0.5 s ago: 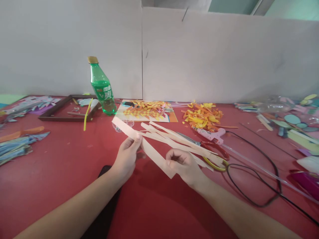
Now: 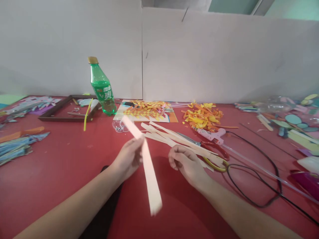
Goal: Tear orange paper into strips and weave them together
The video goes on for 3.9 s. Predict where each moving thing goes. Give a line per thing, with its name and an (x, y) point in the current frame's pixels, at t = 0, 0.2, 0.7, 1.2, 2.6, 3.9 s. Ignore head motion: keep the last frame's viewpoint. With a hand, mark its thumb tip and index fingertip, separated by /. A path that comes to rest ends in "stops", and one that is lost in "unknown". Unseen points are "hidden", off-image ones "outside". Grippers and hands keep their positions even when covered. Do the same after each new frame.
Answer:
pale orange paper strip: (148, 165) (163, 185) (175, 189) (179, 186) (176, 197) (173, 199)
left hand: (147, 138)/(143, 148) (173, 179)/(167, 180) (159, 152)/(151, 154) (161, 155)/(156, 154) (165, 158)/(161, 164) (166, 163)/(163, 167)
right hand: (172, 155)/(172, 159) (168, 153)/(170, 164) (162, 173)/(170, 178) (167, 158)/(162, 162) (164, 158)/(164, 162) (165, 160)/(167, 165)

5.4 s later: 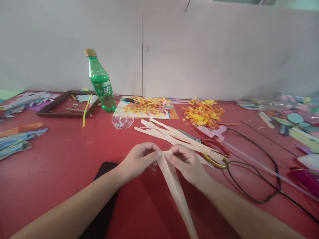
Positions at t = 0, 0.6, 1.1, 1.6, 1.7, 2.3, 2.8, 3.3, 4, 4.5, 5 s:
pale orange paper strip: (177, 193) (176, 189) (169, 188) (168, 188) (169, 188) (168, 186) (167, 185) (167, 183) (167, 182) (169, 181) (166, 180)
left hand: (164, 151)/(159, 158) (163, 150)/(158, 157) (163, 149)/(158, 157) (160, 147)/(155, 156) (163, 149)/(160, 158) (163, 150)/(161, 155) (165, 155)/(165, 162) (164, 152)/(163, 158) (164, 154)/(164, 160) (162, 151)/(161, 157) (165, 155)/(167, 159)

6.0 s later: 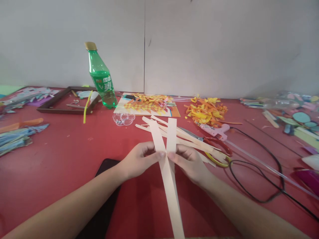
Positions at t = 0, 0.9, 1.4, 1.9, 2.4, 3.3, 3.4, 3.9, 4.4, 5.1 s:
pale orange paper strip: (168, 176) (168, 174) (169, 177) (169, 174) (170, 174) (172, 180) (172, 179) (171, 176) (166, 167) (168, 167)
left hand: (167, 152)/(171, 156) (167, 154)/(173, 156) (169, 157)/(168, 168) (167, 153)/(166, 163) (167, 156)/(171, 162) (167, 159)/(168, 165) (166, 159)/(167, 164) (165, 157)/(164, 162) (166, 160)/(168, 164) (166, 154)/(164, 160)

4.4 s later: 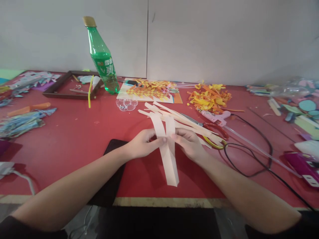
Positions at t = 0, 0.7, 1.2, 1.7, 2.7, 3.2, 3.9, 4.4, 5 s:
pale orange paper strip: (167, 146) (169, 146) (171, 145) (171, 141) (173, 137) (168, 129) (164, 123) (179, 117) (160, 128)
pale orange paper strip: hidden hidden hidden hidden hidden hidden hidden (157, 127) (153, 135)
left hand: (167, 139)/(169, 144) (167, 135)/(165, 140) (169, 141)/(169, 145) (168, 138)/(167, 143) (171, 145)/(173, 148) (169, 142)/(172, 145) (170, 142)/(172, 148) (171, 148)/(169, 152) (140, 110)/(136, 110)
right hand: (171, 135)/(170, 142) (170, 134)/(173, 142) (172, 134)/(170, 140) (173, 133)/(177, 142) (174, 135)/(175, 143) (172, 138)/(175, 146) (171, 138)/(176, 150) (176, 136)/(174, 144) (175, 147)/(186, 157)

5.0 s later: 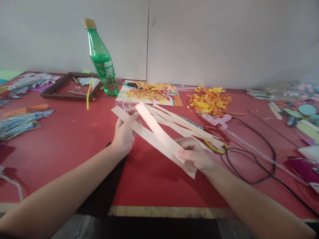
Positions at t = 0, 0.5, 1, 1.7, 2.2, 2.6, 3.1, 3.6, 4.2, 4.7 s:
pale orange paper strip: (159, 131) (156, 143) (170, 137) (184, 127) (185, 134) (199, 144) (204, 148) (208, 156) (190, 133) (194, 138)
pale orange paper strip: (151, 139) (150, 145) (148, 153) stops
left hand: (138, 113)/(135, 113) (143, 124)/(148, 110) (161, 145)/(166, 136) (148, 136)/(154, 136) (154, 142)/(158, 146) (160, 143)/(166, 140) (163, 141)/(163, 141) (165, 145)/(166, 143) (164, 136)/(161, 136) (166, 143)/(164, 135)
right hand: (175, 152)/(186, 163) (174, 158)/(184, 168) (189, 140)/(196, 154) (241, 98)/(227, 108) (165, 149)/(166, 136) (169, 145)/(168, 141) (167, 147)/(166, 143) (171, 144)/(166, 144) (166, 147)/(165, 144) (169, 140)/(166, 142)

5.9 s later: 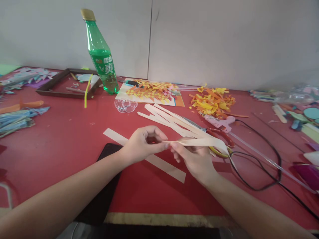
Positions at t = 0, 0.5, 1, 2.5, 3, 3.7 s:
left hand: (170, 145)/(164, 143) (168, 147)/(166, 144) (169, 146)/(163, 141) (165, 139)/(157, 133) (171, 145)/(168, 143) (171, 144)/(169, 143)

